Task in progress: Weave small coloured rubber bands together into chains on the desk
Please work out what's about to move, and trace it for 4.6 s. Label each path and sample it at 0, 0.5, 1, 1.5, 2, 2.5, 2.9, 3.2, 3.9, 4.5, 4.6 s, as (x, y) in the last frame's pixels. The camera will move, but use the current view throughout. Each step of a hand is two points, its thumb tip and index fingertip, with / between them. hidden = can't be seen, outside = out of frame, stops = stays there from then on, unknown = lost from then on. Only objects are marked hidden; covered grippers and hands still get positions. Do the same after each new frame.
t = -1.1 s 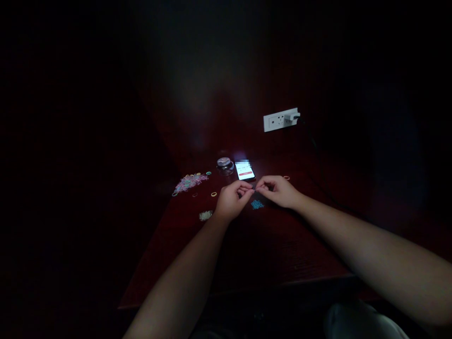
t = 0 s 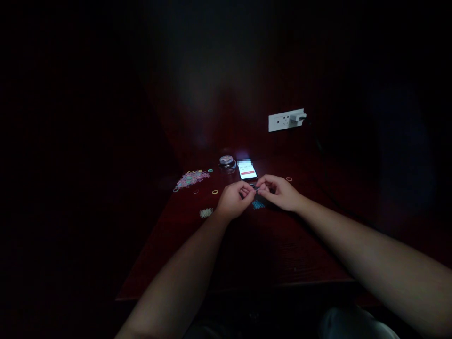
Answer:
pink rubber band: (256, 190) (257, 193) (256, 191) (231, 188) (227, 210) (228, 209) (231, 208) (233, 207) (231, 210) stops
blue rubber band: (257, 190) (259, 190) (262, 186) (265, 183) (265, 182) (263, 183) stops
left hand: (254, 192)/(253, 193) (256, 194)/(255, 195) (253, 197)/(252, 198) (231, 193)/(229, 194) (225, 212)/(224, 215) (227, 212)/(226, 208) (232, 210)/(233, 207) (232, 208)/(233, 207) (228, 215)/(228, 217) stops
right hand: (259, 190)/(259, 189) (260, 189)/(262, 191) (264, 181)/(268, 185) (265, 180)/(267, 182) (265, 179)/(268, 183) (264, 179)/(267, 184) (263, 181)/(266, 185) stops

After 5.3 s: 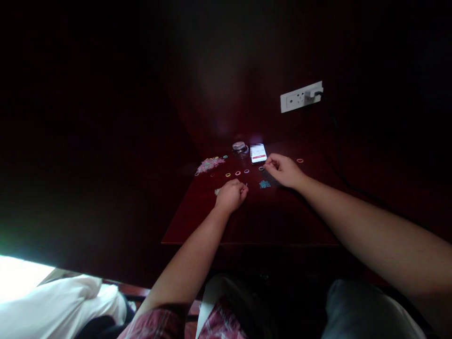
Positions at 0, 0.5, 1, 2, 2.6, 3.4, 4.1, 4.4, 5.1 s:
left hand: (246, 189)/(246, 192) (232, 185)/(232, 188) (224, 185)/(227, 184) (221, 184)/(224, 183) (211, 176)/(212, 173) (210, 175)/(211, 178) (256, 169)/(256, 167) (257, 170)/(258, 170) (256, 171)/(256, 172)
right hand: (265, 167)/(268, 169) (261, 172)/(261, 175) (253, 188)/(249, 190) (253, 188)/(247, 190) (256, 181)/(250, 184) (258, 177)/(253, 180) (257, 172)/(257, 169) (259, 170)/(259, 172) (262, 174)/(257, 168)

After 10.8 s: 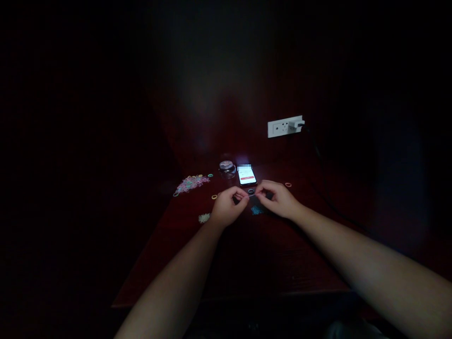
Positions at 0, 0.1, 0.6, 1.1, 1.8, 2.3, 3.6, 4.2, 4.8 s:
knotted pale rubber bands: (252, 195) (252, 195) (252, 194) (251, 196) (252, 196) (252, 196) (252, 196) (252, 197) (232, 199)
left hand: (248, 198)/(248, 198) (247, 198)/(247, 198) (250, 198)/(248, 195) (249, 196)/(248, 197) (249, 196)/(249, 196) (248, 196)/(249, 196) (248, 196)/(248, 197) (248, 197)/(248, 198) (231, 199)/(232, 200)

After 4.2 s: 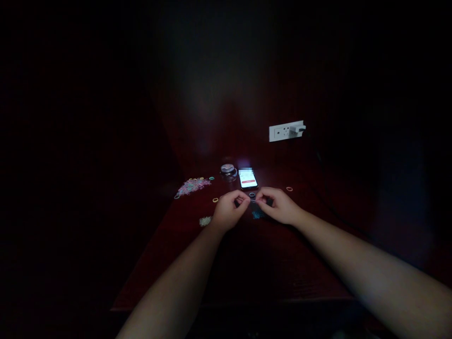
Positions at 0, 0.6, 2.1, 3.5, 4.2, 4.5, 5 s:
knotted pale rubber bands: (253, 201) (233, 203) hidden hidden hidden hidden hidden
left hand: (249, 200)/(249, 202) (232, 203)/(233, 204) (203, 195)/(195, 193) (197, 196)/(198, 194) (201, 195)/(201, 197) (199, 192)/(199, 194) (214, 184)/(214, 181)

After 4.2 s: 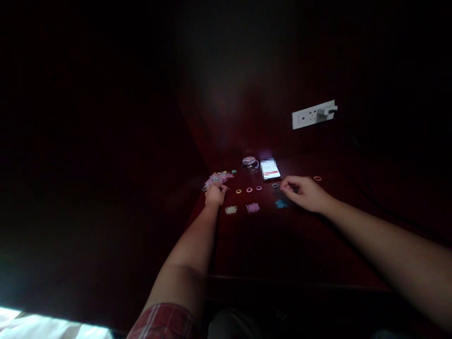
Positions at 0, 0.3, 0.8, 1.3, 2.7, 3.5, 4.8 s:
linked coloured rubber bands: hidden hidden (238, 173) (274, 183) (278, 189) stops
left hand: (226, 188)/(226, 189) (223, 185)/(223, 187) (236, 176)/(237, 174) (271, 185)/(269, 183) (274, 191)/(274, 192) stops

